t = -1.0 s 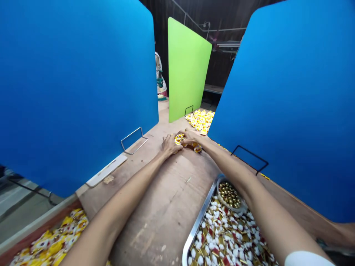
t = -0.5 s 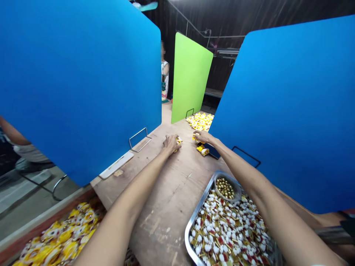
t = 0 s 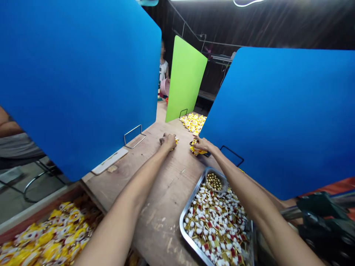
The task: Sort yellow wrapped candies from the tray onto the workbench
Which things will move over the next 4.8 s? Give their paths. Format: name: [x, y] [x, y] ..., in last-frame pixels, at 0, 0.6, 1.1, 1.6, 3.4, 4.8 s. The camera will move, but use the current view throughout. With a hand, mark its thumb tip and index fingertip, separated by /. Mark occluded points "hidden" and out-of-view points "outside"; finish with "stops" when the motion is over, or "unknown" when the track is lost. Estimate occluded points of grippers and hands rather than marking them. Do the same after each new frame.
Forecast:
handful of yellow wrapped candies: [194, 146] [156, 171] outside hidden hidden hidden
left hand: [174, 144]/[175, 139] [154, 162]/[147, 154] unknown
right hand: [193, 144]/[193, 139] [158, 165]/[154, 162] outside outside unknown

